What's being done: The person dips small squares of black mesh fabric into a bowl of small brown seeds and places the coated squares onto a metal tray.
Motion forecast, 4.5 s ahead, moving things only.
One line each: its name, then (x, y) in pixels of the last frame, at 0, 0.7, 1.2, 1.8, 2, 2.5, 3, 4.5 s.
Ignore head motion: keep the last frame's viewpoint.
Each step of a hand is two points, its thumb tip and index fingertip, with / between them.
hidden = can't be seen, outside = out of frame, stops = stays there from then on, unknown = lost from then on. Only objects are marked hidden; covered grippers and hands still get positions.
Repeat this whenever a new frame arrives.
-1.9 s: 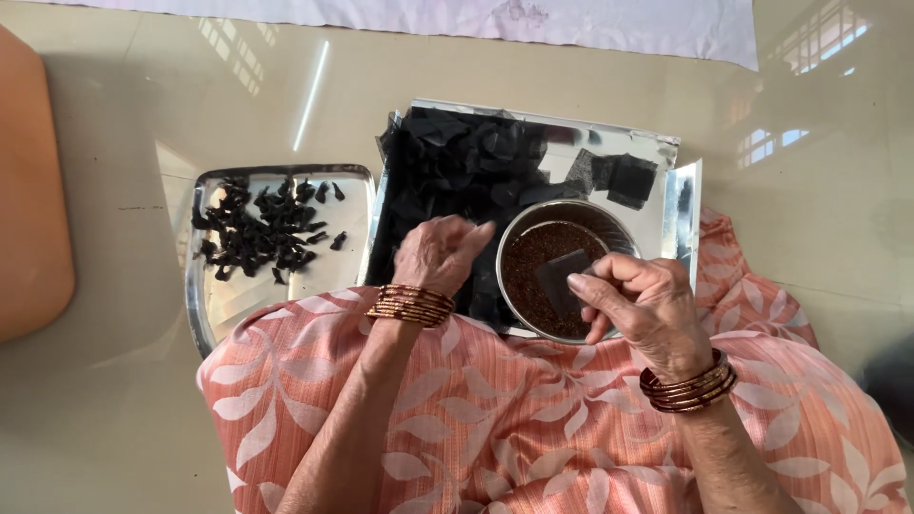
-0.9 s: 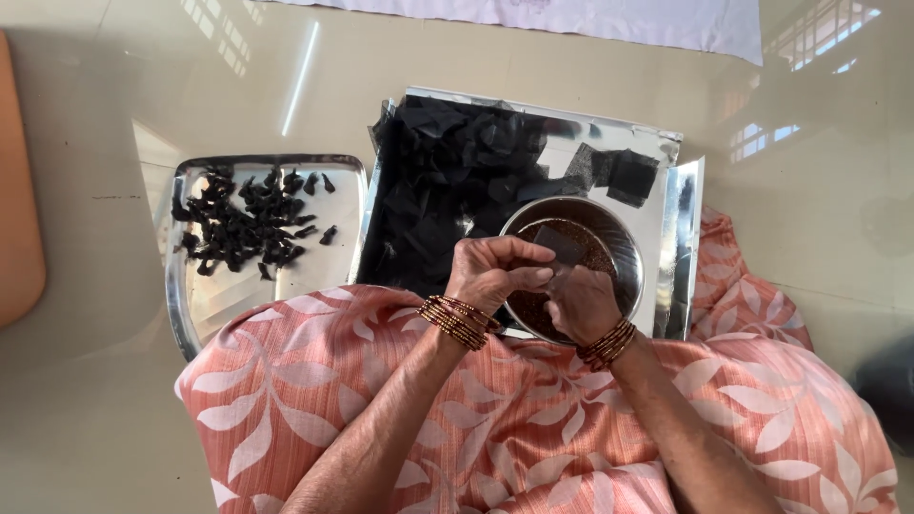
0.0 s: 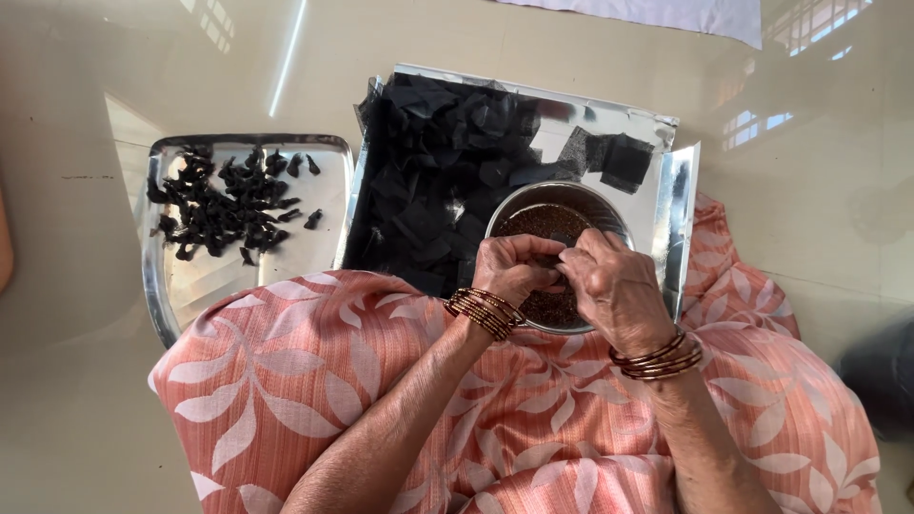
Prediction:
black mesh fabric square: (551, 263) (568, 273) (574, 269) (570, 271) (572, 275) (566, 260) (561, 264) (574, 260)
left hand: (553, 271)/(561, 247) (561, 282)/(572, 260) (557, 271)/(558, 264) (552, 260)/(557, 259) (555, 261)/(558, 258) (547, 259)/(559, 244) (550, 263)/(553, 258) (566, 255)/(571, 256)
right hand: (566, 259)/(565, 257) (586, 260)/(579, 251) (591, 260)/(592, 256) (592, 267)/(587, 265) (593, 269)/(582, 260) (604, 265)/(587, 248) (571, 270)/(569, 261) (581, 264)/(582, 252)

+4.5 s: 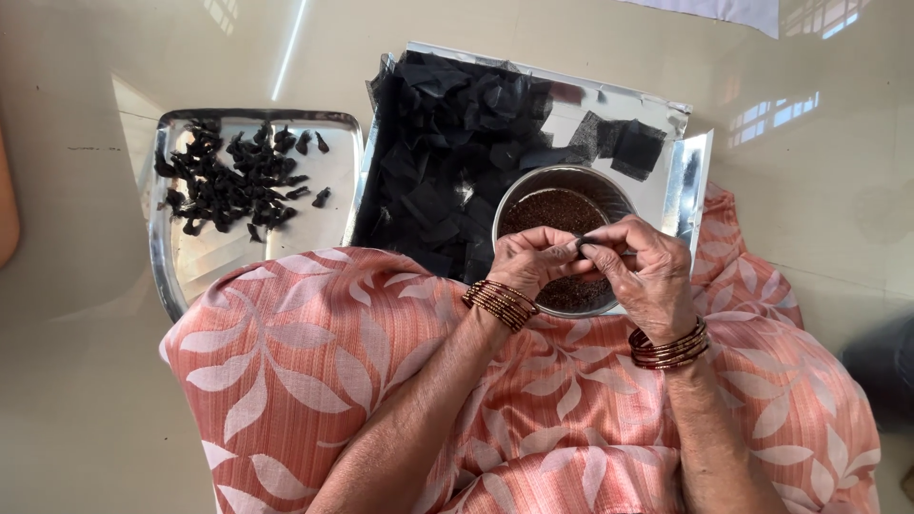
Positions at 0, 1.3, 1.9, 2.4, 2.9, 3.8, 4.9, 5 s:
black mesh fabric square: (580, 246) (590, 251) (605, 287) (609, 276) (619, 279) (605, 283) (607, 292) (601, 296)
left hand: (571, 240)/(577, 242) (590, 257)/(585, 252) (599, 294)/(603, 287) (611, 287)/(609, 276) (605, 282)/(605, 279) (599, 281)/(615, 276) (592, 289)/(597, 289) (594, 292)/(597, 290)
right hand: (588, 249)/(589, 237) (625, 261)/(595, 234) (618, 313)/(607, 293) (615, 267)/(627, 271) (623, 300)/(620, 260) (614, 300)/(609, 265) (620, 292)/(619, 277) (637, 302)/(615, 280)

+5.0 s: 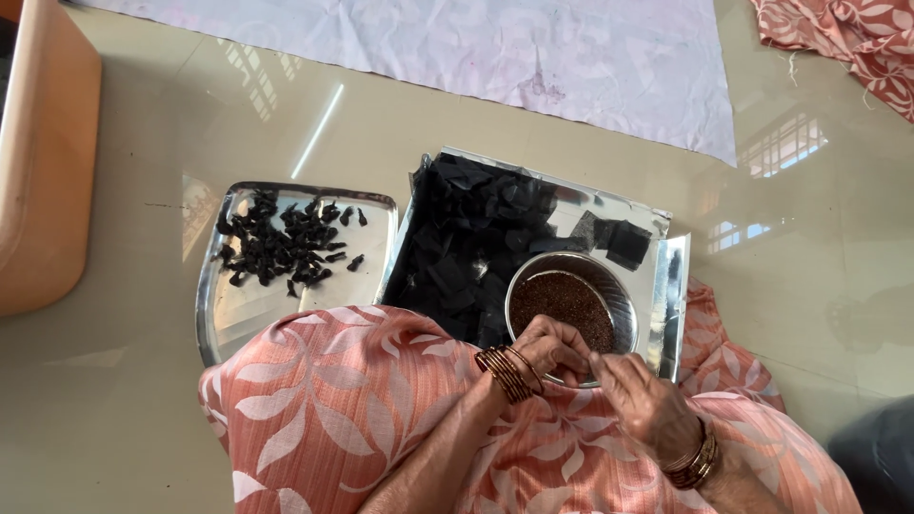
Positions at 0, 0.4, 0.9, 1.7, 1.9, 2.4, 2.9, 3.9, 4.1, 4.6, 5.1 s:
black mesh fabric square: (591, 366) (594, 374) (574, 382) (572, 383) (590, 367) (577, 367) (593, 361) (279, 197) hidden hidden hidden
left hand: (585, 362)/(588, 361) (595, 380)/(589, 378) (572, 379)/(572, 379) (568, 381)/(571, 375) (578, 370)/(584, 365) (569, 364)/(564, 357) (584, 376)/(594, 359) (316, 191)/(312, 188) (416, 220)/(411, 207) (462, 269)/(467, 258) (440, 255)/(442, 241)
right hand: (623, 372)/(603, 350) (606, 378)/(590, 373) (579, 389)/(582, 374) (575, 388)/(576, 382) (583, 384)/(570, 376) (585, 386)/(588, 376) (598, 352)/(583, 360) (546, 346)/(554, 332) (555, 339)/(556, 344) (571, 312)/(574, 318) (571, 316)/(571, 319)

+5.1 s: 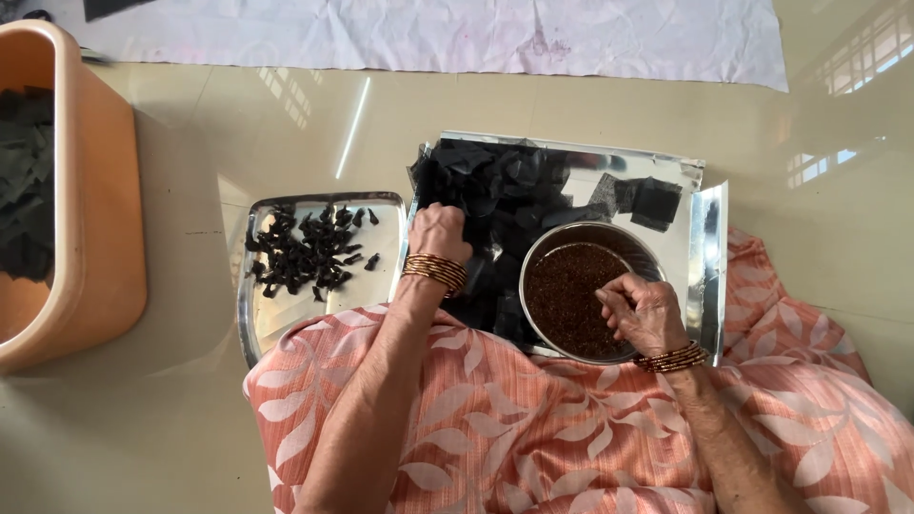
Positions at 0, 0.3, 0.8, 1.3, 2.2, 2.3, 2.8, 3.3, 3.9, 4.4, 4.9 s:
black mesh fabric square: hidden (440, 201) (495, 242) (567, 282) (564, 294) (572, 299) (583, 297) (582, 310) (579, 302) (584, 289) (572, 299)
left hand: (456, 246)/(457, 231) (439, 220)/(440, 220) (481, 226)/(481, 232) (559, 282)/(557, 286) (562, 299)/(569, 279) (564, 301)/(571, 282) (565, 301)/(572, 285) (571, 313)/(576, 298) (561, 291)/(568, 289) (552, 281)/(561, 269) (562, 294)/(563, 292)
right hand: (598, 297)/(599, 299) (600, 295)/(600, 301) (602, 289)/(600, 297) (575, 274)/(585, 272) (576, 294)/(572, 280) (589, 284)/(585, 278) (606, 282)/(600, 288) (589, 299)/(589, 294) (598, 296)/(595, 292) (614, 293)/(599, 279) (579, 302)/(572, 294)

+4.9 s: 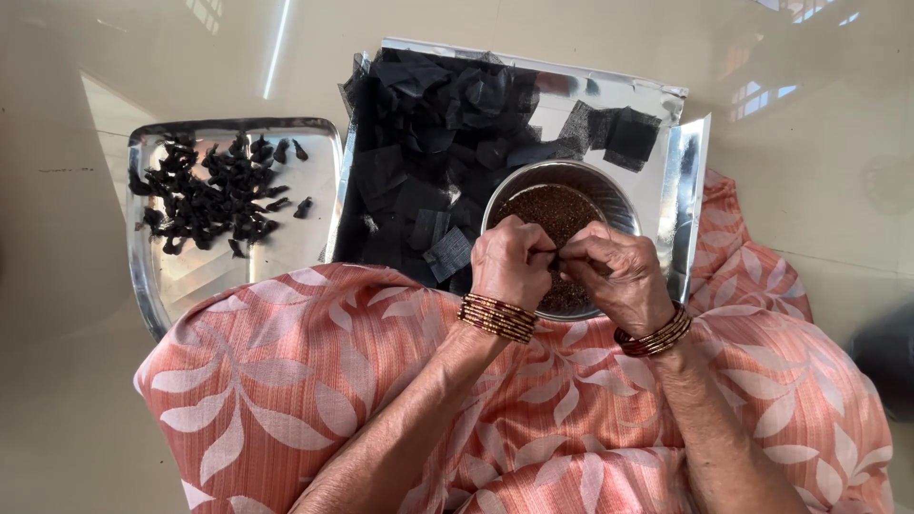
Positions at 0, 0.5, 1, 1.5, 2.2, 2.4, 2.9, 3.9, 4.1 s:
black mesh fabric square: (556, 258) (556, 257) (568, 238) (574, 242) (582, 260) (578, 269) (585, 272) (592, 280) (592, 278)
left hand: (543, 253)/(545, 250) (541, 249)/(542, 246) (550, 235)/(552, 227) (556, 242)/(560, 238) (571, 260)/(569, 259) (567, 270)/(566, 265) (568, 269)/(562, 266) (578, 272)/(577, 267) (583, 272)/(581, 265)
right hand: (564, 263)/(558, 254) (561, 264)/(549, 247) (573, 240)/(568, 235) (581, 241)/(582, 234) (576, 267)/(576, 247) (577, 266)/(575, 264) (597, 272)/(594, 264) (588, 285)/(598, 281) (595, 275)/(605, 270)

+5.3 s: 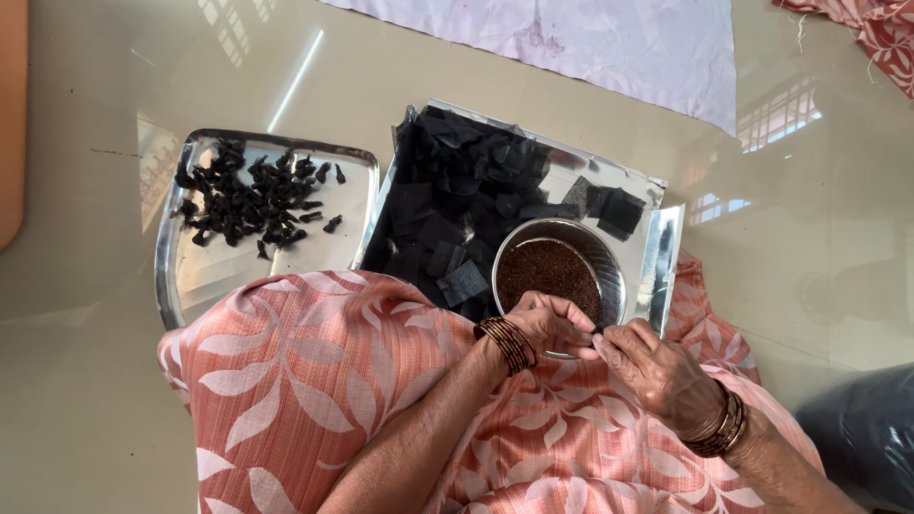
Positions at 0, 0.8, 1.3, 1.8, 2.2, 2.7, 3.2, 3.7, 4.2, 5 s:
black mesh fabric square: (597, 334) (601, 344) (589, 355) (583, 358) (594, 352) (601, 357) (602, 346) (589, 341) (568, 330) (568, 351)
left hand: (584, 335)/(587, 327) (594, 344)/(596, 339) (577, 353)/(580, 344) (568, 351)/(568, 337) (583, 359)/(589, 336) (602, 367)/(601, 354) (591, 351)/(591, 350) (584, 368)/(594, 336) (562, 336)/(567, 332) (586, 375)/(583, 365)
right hand: (625, 366)/(601, 328) (609, 346)/(607, 344) (618, 380)/(592, 339) (612, 387)/(593, 358) (599, 369)/(602, 358) (619, 352)/(619, 362) (617, 361)/(606, 338) (581, 336)/(583, 336) (579, 332)/(574, 327) (566, 354)/(555, 350)

